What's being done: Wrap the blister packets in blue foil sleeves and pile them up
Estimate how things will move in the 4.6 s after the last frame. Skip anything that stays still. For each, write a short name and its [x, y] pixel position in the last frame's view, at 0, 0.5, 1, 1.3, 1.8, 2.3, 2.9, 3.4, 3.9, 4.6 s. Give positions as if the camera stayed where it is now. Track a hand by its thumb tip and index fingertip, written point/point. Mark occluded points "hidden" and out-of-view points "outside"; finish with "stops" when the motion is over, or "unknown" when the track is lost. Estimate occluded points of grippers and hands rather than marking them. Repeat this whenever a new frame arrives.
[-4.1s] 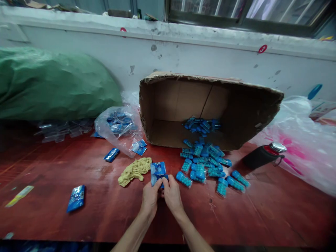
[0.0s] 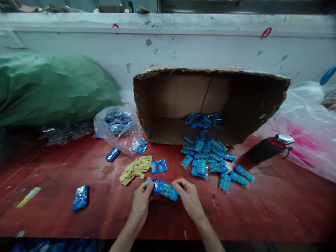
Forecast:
blue foil sleeve: [154, 185] [152, 184] [154, 182] [155, 182] [157, 183] [163, 185] [163, 182] [166, 182] [162, 182] [163, 187]
teal blister packet: [168, 190] [164, 190] [165, 189] [166, 189] [168, 191] [170, 196] [171, 188] [175, 186] [169, 188] [170, 198]
crumpled yellow cloth: [135, 169] [135, 169] [135, 169] [135, 169] [135, 169] [135, 169] [135, 169] [140, 162] [138, 166] [138, 166]
left hand: [155, 182]/[154, 184] [155, 180]/[152, 181] [162, 182]/[161, 183] [162, 183]/[162, 184] [163, 184]/[165, 184] [167, 188]/[172, 185] [168, 185]/[170, 186] [140, 162]/[139, 162] [164, 181]/[164, 186] [166, 187]/[170, 184]
right hand: [174, 183]/[172, 188] [171, 185]/[169, 187] [172, 185]/[171, 188] [170, 189]/[169, 185] [170, 194]/[173, 181] [169, 201]/[169, 179] [170, 193]/[169, 189] [175, 186]/[174, 187] [168, 193]/[169, 190] [168, 203]/[170, 179]

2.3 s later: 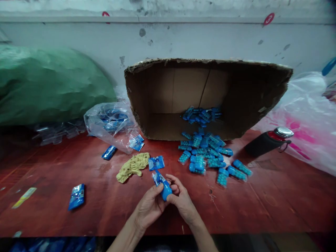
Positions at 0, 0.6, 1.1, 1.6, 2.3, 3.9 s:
teal blister packet: [166, 193] [167, 185] [172, 182] [165, 184] [166, 195] hidden
crumpled yellow cloth: [133, 166] [133, 166] [136, 160] [134, 164] stops
left hand: [163, 185]/[168, 182] [165, 182]/[167, 183] [137, 159]/[136, 159] [160, 178]/[160, 183] [162, 184]/[167, 181] [167, 191]/[171, 189]
right hand: [166, 198]/[166, 176] [166, 190]/[166, 185] [171, 183]/[171, 183] [164, 189]/[166, 186] [164, 200]/[166, 175] [167, 200]/[166, 181]

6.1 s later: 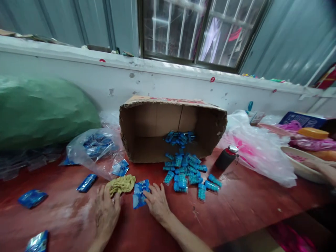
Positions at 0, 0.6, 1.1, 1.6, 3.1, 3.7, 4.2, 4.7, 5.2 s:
blue foil sleeve: hidden hidden hidden [141, 207] [141, 212] [137, 212] [137, 214] [136, 214] [133, 215]
teal blister packet: [169, 178] [169, 178] [169, 178] [169, 178] [169, 178] [157, 198] [150, 211] [152, 213] [146, 218]
right hand: [146, 198]/[143, 192] [165, 179]/[162, 172] [121, 190]/[120, 181] [147, 202]/[145, 204] [162, 192]/[158, 194] [157, 201]/[158, 196] [148, 216]/[147, 207] [147, 218]/[146, 209] [149, 222]/[146, 208]

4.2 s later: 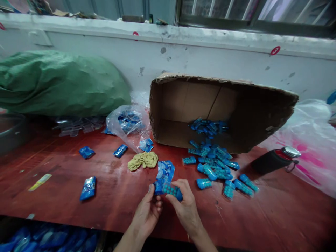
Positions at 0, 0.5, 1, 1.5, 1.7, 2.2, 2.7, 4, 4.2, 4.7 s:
blue foil sleeve: [159, 188] [158, 189] [156, 189] [159, 191] [162, 195] [166, 197] [163, 197] [99, 173] stops
teal blister packet: [172, 190] [174, 193] [168, 195] [168, 203] [168, 209] [170, 207] hidden hidden hidden hidden
left hand: [155, 186]/[156, 190] [158, 188]/[159, 191] [160, 188]/[161, 187] [159, 190]/[162, 187] [161, 194]/[164, 185] [166, 195]/[169, 189] [167, 195]/[171, 191] [164, 185]/[162, 184] [166, 184]/[164, 184] [164, 187]/[163, 189]
right hand: [169, 194]/[169, 186] [169, 196]/[168, 188] [170, 200]/[168, 187] [165, 212]/[169, 186] [164, 221]/[170, 181] [167, 220]/[168, 181] [166, 206]/[166, 182] [168, 182]/[168, 186] [169, 184]/[167, 188] [175, 175]/[174, 183]

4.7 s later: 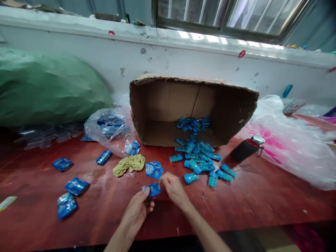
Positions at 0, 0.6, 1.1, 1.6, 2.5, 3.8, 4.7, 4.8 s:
blue foil sleeve: [152, 190] [148, 191] [148, 191] [147, 193] [150, 191] [148, 197] [154, 200] [154, 200]
teal blister packet: [176, 158] [167, 175] [164, 187] [160, 191] [162, 195] [156, 208] [161, 210] [160, 209]
left hand: [152, 188]/[151, 190] [146, 190]/[147, 195] [146, 189]/[147, 193] [146, 188]/[148, 193] [149, 188]/[151, 193] [149, 196]/[154, 193] [157, 197]/[161, 195] [157, 196]/[161, 195]
right hand: [162, 175]/[161, 182] [168, 178]/[165, 168] [163, 191]/[160, 179] [162, 197]/[157, 184] [162, 199]/[158, 189] [154, 217]/[158, 184] [159, 215]/[156, 188] [160, 212]/[157, 187]

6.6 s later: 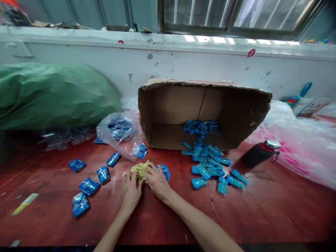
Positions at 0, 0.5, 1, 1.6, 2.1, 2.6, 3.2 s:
blue foil sleeve: hidden [164, 174] [159, 187] [160, 186] [162, 192] [161, 187] [160, 186]
teal blister packet: [198, 183] [198, 183] [198, 183] [198, 183] [197, 181] [182, 179] [175, 186]
left hand: [139, 177]/[138, 170] [150, 180]/[144, 173] [160, 186]/[159, 187] [165, 186]/[160, 186] [163, 187]/[159, 192] [157, 187]/[157, 192] [157, 187]/[157, 191]
right hand: [147, 178]/[144, 174] [167, 178]/[164, 176] [162, 188]/[161, 185] [165, 184]/[165, 190] [196, 186]/[189, 179] [186, 176]/[185, 171] [179, 190]/[182, 181]

